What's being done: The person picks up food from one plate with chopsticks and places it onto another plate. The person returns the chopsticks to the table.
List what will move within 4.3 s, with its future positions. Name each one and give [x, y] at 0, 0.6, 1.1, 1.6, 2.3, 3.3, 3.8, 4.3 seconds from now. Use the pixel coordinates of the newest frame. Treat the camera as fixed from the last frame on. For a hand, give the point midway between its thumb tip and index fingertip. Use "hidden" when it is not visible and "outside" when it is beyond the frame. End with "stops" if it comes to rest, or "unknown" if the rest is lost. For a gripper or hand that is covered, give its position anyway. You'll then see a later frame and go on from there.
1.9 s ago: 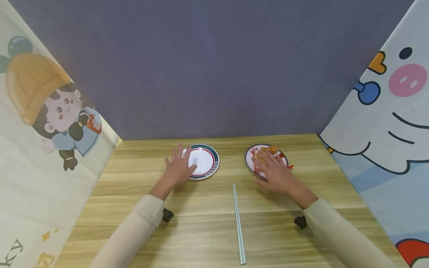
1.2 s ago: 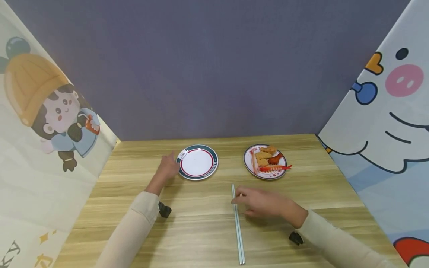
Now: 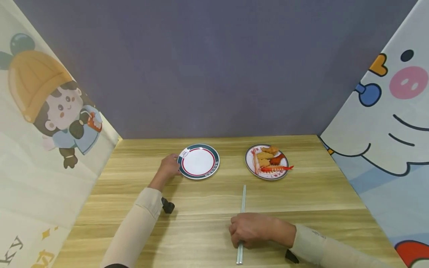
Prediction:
pale green chopsticks: [242, 222] [247, 222] [249, 221] [241, 217] [241, 196] [243, 210] [250, 214] [254, 218]
right hand: [243, 248] [243, 238] [245, 235] [242, 221] [241, 199] [243, 212] [245, 222] [248, 225]

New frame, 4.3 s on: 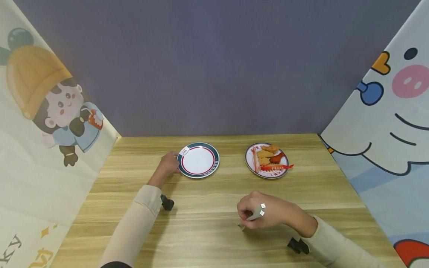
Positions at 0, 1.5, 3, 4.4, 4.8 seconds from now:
pale green chopsticks: [253, 217] [276, 172] [301, 161] [303, 165] [301, 165]
right hand: [247, 224] [268, 173] [300, 158] stops

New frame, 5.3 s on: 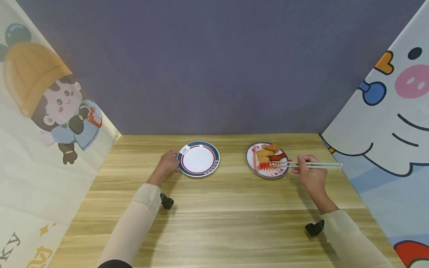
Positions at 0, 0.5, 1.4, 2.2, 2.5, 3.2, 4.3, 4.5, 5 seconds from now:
pale green chopsticks: [306, 165] [311, 163] [313, 158] [279, 152] [266, 151] [241, 154] [249, 152] [258, 149] [284, 147]
red shrimp: [273, 165] [274, 161] [271, 154] [244, 151] [233, 150] [213, 157] [208, 160] stops
right hand: [302, 159] [308, 157] [308, 151] [278, 146] [265, 145] [239, 148] [247, 147] [256, 143] [283, 141]

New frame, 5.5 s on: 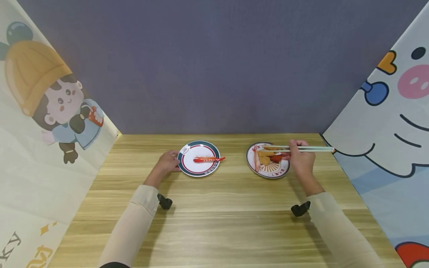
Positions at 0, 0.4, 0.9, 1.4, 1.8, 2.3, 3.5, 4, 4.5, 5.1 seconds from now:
pale green chopsticks: [297, 149] [292, 151] [287, 152] [285, 154] [286, 154] [290, 154] [276, 147] [253, 149] [240, 148] [229, 149]
pale pink crab leg: [257, 159] [257, 159] [257, 159] [255, 160] [253, 157] [257, 154] [242, 147] [221, 149] [211, 149] [202, 152]
right hand: [295, 143] [289, 147] [283, 149] [280, 151] [284, 150] [287, 148] [275, 142] [253, 143] [240, 142] [229, 144]

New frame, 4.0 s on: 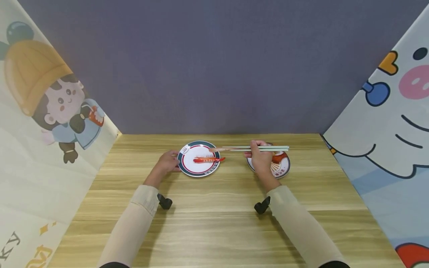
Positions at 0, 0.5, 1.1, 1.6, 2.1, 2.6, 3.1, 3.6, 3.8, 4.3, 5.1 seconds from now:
pale green chopsticks: [253, 149] [240, 148] [229, 149] [234, 149] [249, 146] [269, 146] [291, 150] [296, 153] [296, 154] [294, 158] [297, 161]
pale pink crab leg: [221, 150] [211, 149] [202, 152] stops
right hand: [253, 143] [240, 143] [229, 144] [234, 143] [247, 141] [268, 140] [288, 143] [293, 148] [292, 149] [290, 155] [295, 156]

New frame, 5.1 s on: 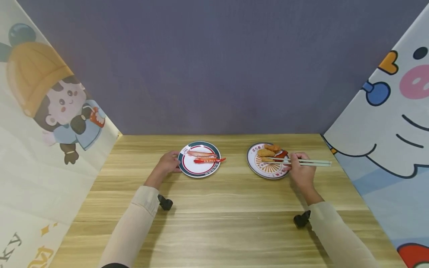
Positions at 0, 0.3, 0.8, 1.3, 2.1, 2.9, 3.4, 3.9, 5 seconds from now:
pale green chopsticks: [298, 162] [300, 162] [301, 162] [298, 159] [277, 155] [248, 157] [239, 160] [240, 160] [278, 151]
golden fried chicken piece: [267, 159] [267, 159] [268, 159] [264, 157] [243, 153] [218, 159] [208, 165] [203, 169] [203, 169]
right hand: [296, 157] [298, 156] [300, 156] [296, 153] [276, 149] [247, 151] [235, 157] [236, 156] [277, 144]

